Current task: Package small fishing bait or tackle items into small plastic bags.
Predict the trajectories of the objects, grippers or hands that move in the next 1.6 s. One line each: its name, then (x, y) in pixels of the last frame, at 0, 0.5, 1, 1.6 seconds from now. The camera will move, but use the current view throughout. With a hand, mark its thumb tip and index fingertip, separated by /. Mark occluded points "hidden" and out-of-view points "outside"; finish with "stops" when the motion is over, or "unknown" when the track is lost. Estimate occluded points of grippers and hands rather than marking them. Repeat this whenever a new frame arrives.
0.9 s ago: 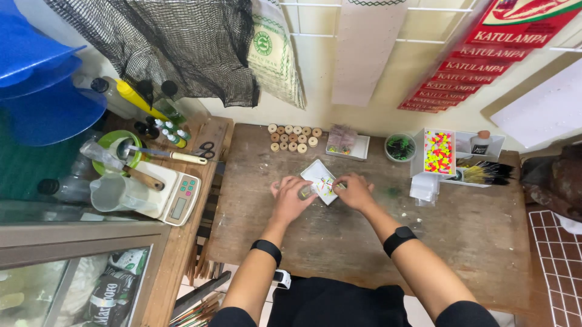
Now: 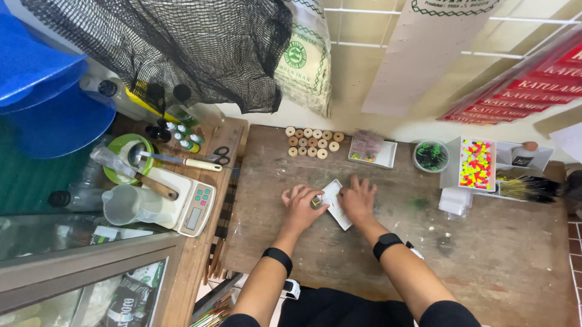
small clear plastic bag of tackle: (316, 202) (315, 207) (325, 213) (342, 219)
left hand: (327, 207)/(321, 194) (326, 213)/(322, 200) (336, 219)/(329, 206) (352, 222)/(345, 210)
right hand: (339, 198)/(342, 194) (336, 206)/(337, 204) (344, 199)/(342, 197) (353, 213)/(351, 209)

